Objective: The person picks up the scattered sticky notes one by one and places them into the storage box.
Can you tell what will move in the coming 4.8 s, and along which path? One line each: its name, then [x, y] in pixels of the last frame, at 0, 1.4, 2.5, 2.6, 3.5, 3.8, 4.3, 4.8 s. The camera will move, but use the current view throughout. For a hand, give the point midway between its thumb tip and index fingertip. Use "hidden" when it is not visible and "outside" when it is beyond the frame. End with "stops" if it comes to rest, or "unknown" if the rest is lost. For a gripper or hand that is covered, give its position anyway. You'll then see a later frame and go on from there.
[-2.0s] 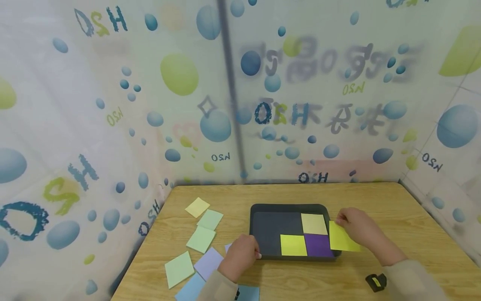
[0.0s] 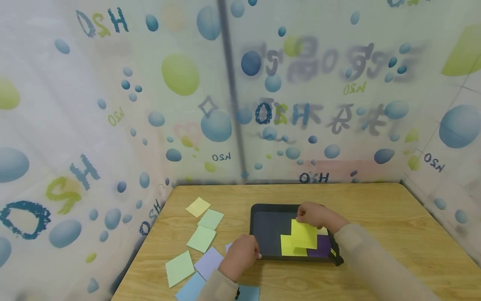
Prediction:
bright yellow sticky note pad: [304, 234] [293, 243] stops
right hand: [294, 222] [285, 232] [286, 233] [286, 233] [287, 232] [289, 231] [295, 234] [304, 239]

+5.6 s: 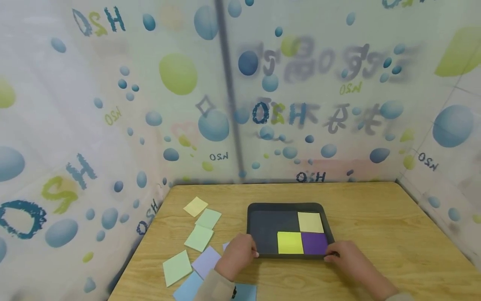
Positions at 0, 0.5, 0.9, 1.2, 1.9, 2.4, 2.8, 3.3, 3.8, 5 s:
lavender sticky note pad: [234, 251] [234, 251] [234, 251] [234, 251] [238, 252] [237, 252] [237, 253] [235, 247] [234, 240] [255, 236]
left hand: [254, 255] [254, 257] [244, 242] [233, 243] [230, 248] [229, 247] [229, 247] [227, 234] [229, 227] [249, 219]

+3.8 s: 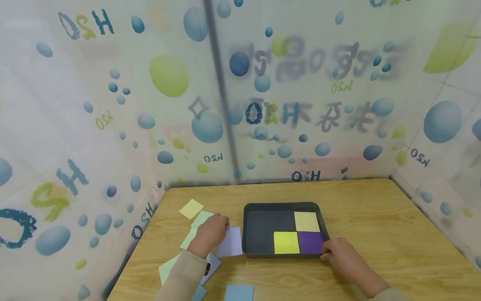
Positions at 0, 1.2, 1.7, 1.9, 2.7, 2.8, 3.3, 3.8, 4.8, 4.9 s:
lavender sticky note pad: [229, 242] [250, 237] [255, 237] [257, 238] [261, 242] [261, 243] stops
left hand: [224, 229] [244, 220] [248, 222] [250, 223] [254, 228] [255, 231] [256, 236] [253, 230] [242, 230] [241, 230]

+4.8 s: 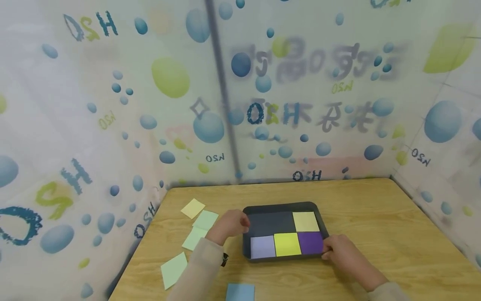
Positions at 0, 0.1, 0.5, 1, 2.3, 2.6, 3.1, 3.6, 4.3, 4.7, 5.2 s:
lavender sticky note pad: [205, 264] [205, 264] [205, 264] [205, 264] [208, 265] [209, 264] [213, 259] [218, 246] [224, 241] [233, 236] [244, 233]
left hand: [244, 229] [242, 229] [226, 235] [208, 247] [202, 255] [203, 252] [208, 241] [214, 231] [220, 226] [230, 221] [241, 219]

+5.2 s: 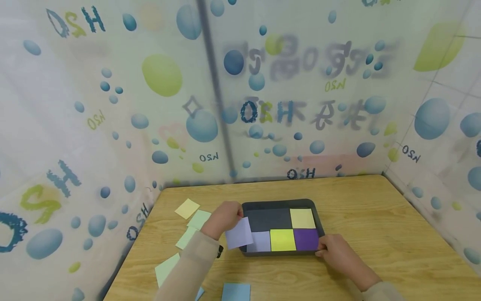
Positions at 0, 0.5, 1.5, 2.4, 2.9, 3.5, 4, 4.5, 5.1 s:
lavender sticky note pad: [239, 233] [248, 233] [257, 236] [258, 238] stops
left hand: [236, 218] [245, 218] [258, 224] [259, 228] [258, 230] [257, 231] [254, 226] [255, 227] [247, 232]

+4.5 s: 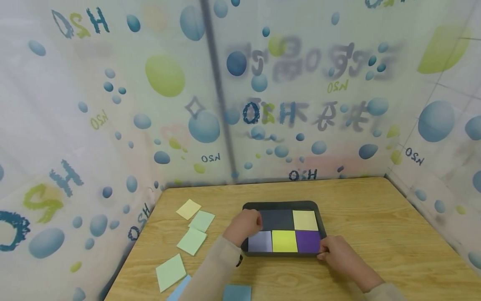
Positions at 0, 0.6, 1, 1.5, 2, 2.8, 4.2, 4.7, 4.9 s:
left hand: [256, 228] [249, 233] [235, 240] [228, 252] [231, 272] [230, 287] [230, 292] [231, 275] [232, 266]

